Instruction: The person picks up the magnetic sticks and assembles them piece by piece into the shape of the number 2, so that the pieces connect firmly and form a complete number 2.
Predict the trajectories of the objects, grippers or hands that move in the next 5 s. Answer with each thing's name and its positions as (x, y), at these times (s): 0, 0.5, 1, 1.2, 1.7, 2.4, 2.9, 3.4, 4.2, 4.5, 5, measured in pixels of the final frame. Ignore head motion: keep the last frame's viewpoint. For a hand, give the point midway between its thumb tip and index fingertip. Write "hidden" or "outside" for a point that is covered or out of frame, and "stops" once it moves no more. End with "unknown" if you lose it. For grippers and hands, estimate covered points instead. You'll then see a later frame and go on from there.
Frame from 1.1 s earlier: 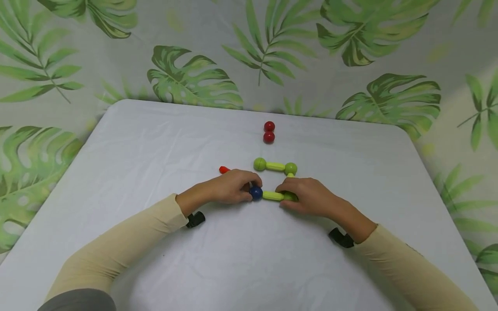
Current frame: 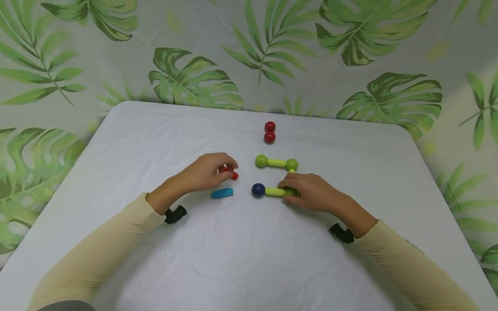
light blue magnetic stick: (223, 194) (227, 193) (231, 197) (234, 196) (240, 196) (246, 200) (249, 199) (252, 198) (254, 198) stops
left hand: (238, 173) (234, 196) (239, 199) (242, 198) (247, 198) (253, 198) (255, 197) (257, 195) stops
right hand: (283, 195) (283, 194) (284, 191) (284, 188) (282, 184) stops

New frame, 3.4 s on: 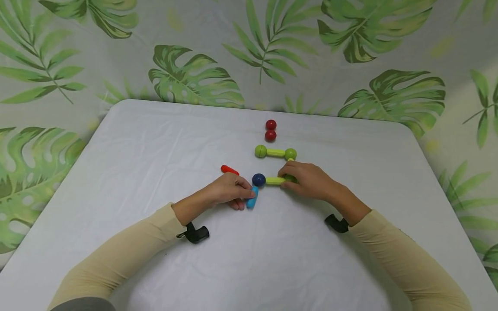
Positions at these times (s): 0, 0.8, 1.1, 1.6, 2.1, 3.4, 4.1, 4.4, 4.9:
left hand: (258, 194) (259, 195) (260, 194) (261, 195) (240, 169) (244, 136) (264, 132) (274, 134) (275, 139)

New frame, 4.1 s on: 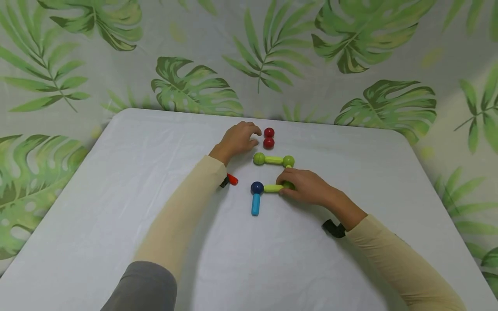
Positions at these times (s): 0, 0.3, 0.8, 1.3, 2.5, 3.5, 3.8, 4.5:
red magnetic ball: (268, 143) (268, 143) (269, 144) (269, 144) (264, 138) (226, 166) (230, 192) (246, 221)
left hand: (262, 139) (272, 141) (273, 145) (275, 143) (269, 139) (231, 168) (235, 195) (250, 224)
right hand: (281, 189) (281, 189) (280, 188) (263, 192) (261, 197) stops

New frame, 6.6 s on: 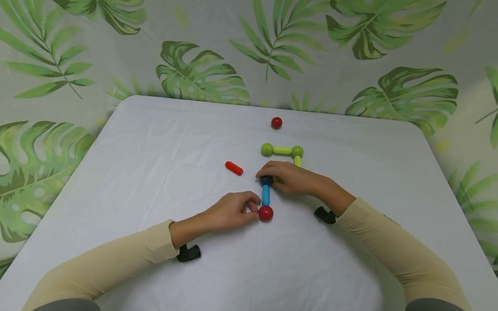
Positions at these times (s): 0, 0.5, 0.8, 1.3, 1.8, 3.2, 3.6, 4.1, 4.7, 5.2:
light blue magnetic stick: (266, 195) (266, 195) (265, 195) (264, 196) (264, 195) (262, 191) (262, 190) (261, 189) (262, 186) (263, 184)
red magnetic ball: (265, 213) (266, 214) (264, 213) (263, 213) (262, 213) (259, 208) stops
red magnetic stick: (234, 168) (234, 168) (234, 168) (234, 168) (234, 168) (234, 168) (233, 167) (240, 167) (253, 154) (277, 152)
left hand: (263, 210) (268, 212) (267, 210) (266, 211) (266, 212) (257, 218) (257, 218) (259, 209) (266, 206) (265, 209)

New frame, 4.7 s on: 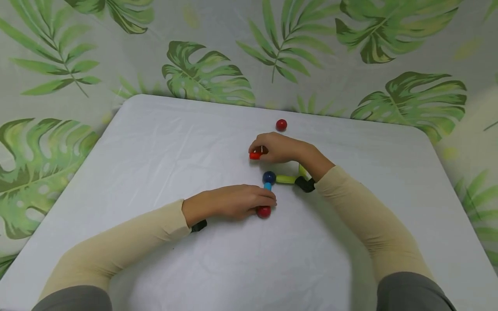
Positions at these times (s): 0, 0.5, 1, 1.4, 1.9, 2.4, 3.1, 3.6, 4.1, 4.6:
red magnetic stick: (258, 156) (282, 155) (298, 162) (305, 171) (314, 181) (312, 194) (296, 214) (288, 213) (283, 211) (281, 212)
right hand: (259, 157) (282, 156) (298, 162) (306, 172) (315, 183) (313, 196) (298, 215) (290, 215) (286, 213) (284, 213)

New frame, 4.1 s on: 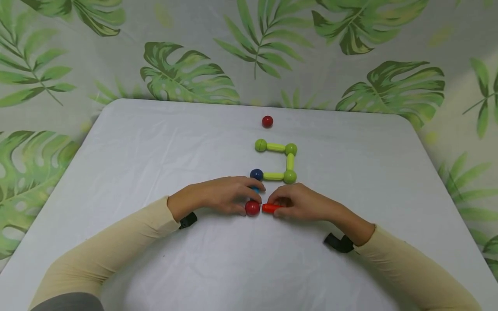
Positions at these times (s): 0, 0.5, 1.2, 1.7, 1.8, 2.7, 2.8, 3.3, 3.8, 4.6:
red magnetic ball: (267, 122) (267, 122) (267, 122) (267, 122) (267, 122) (267, 122) (267, 122) (267, 122) (269, 124) (281, 116)
left hand: (256, 209) (256, 210) (263, 213) (269, 215) stops
right hand: (274, 210) (272, 211) (274, 213) (281, 214) (282, 211) (280, 116) (279, 115) (269, 122) (271, 126) (282, 117)

